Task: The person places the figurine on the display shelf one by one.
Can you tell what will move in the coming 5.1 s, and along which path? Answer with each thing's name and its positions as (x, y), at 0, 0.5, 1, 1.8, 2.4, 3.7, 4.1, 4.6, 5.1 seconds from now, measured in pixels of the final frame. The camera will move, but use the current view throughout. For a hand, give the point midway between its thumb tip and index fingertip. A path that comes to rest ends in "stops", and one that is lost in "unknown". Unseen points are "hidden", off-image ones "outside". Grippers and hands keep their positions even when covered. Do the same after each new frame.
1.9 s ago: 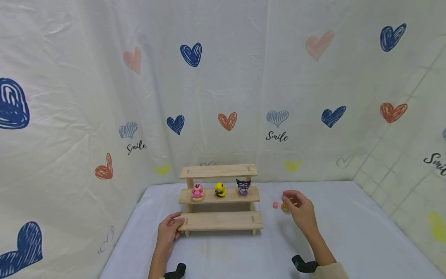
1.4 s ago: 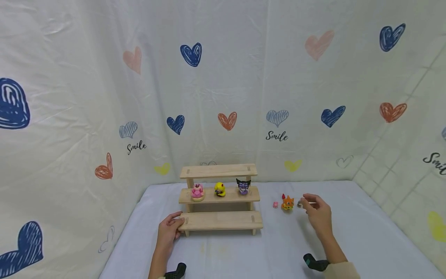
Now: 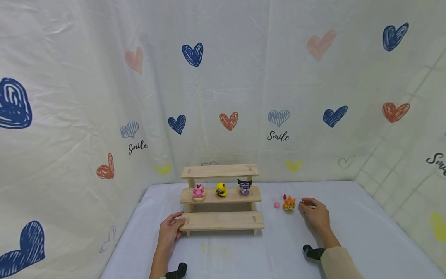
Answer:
tiny gray figurine: (301, 205) (301, 204) (302, 204) (305, 201) (296, 201) (245, 213) (232, 214) (215, 215) (205, 216)
right hand: (309, 203) (309, 204) (310, 203) (311, 201) (302, 201) (250, 215) (235, 215) (219, 217) (208, 217)

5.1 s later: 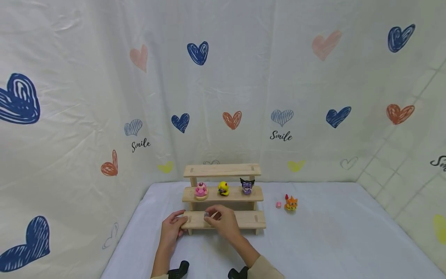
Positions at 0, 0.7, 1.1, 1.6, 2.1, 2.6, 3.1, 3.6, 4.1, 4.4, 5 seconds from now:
tiny gray figurine: (207, 215) (201, 215) (198, 215) stops
right hand: (211, 216) (205, 217) (203, 216) (203, 217) (204, 216) (215, 221) (232, 223) (257, 211) (283, 198) (295, 196) (299, 202)

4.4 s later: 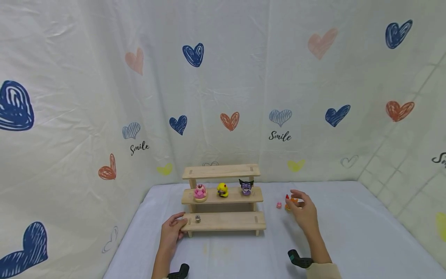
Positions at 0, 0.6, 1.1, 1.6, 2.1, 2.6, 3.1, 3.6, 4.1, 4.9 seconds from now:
orange fox figurine: (291, 204) (292, 204) (292, 204) (292, 204) (291, 201) (289, 196) (287, 193) (280, 193) (266, 197) (243, 207)
right hand: (295, 196) (299, 202) (299, 204) (299, 205) (296, 201) (294, 197) (293, 193) (286, 193) (272, 197) (248, 208)

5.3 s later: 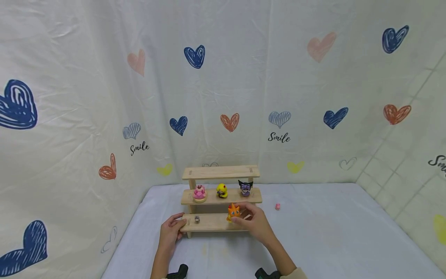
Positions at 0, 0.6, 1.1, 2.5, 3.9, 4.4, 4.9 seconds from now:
orange fox figurine: (233, 212) (225, 218) (222, 218) stops
right hand: (238, 213) (229, 219) (226, 219) (229, 217) (283, 196) (288, 199) (286, 203)

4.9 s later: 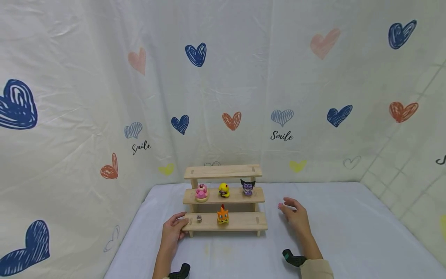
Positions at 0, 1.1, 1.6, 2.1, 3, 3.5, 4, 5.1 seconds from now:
tiny pink figurine: (280, 205) (280, 205) (281, 204) (282, 206) (281, 204) (274, 200) (262, 204) (252, 214)
right hand: (289, 202) (288, 205) (288, 206) (288, 207) (286, 204) (279, 201) (267, 205) (257, 216)

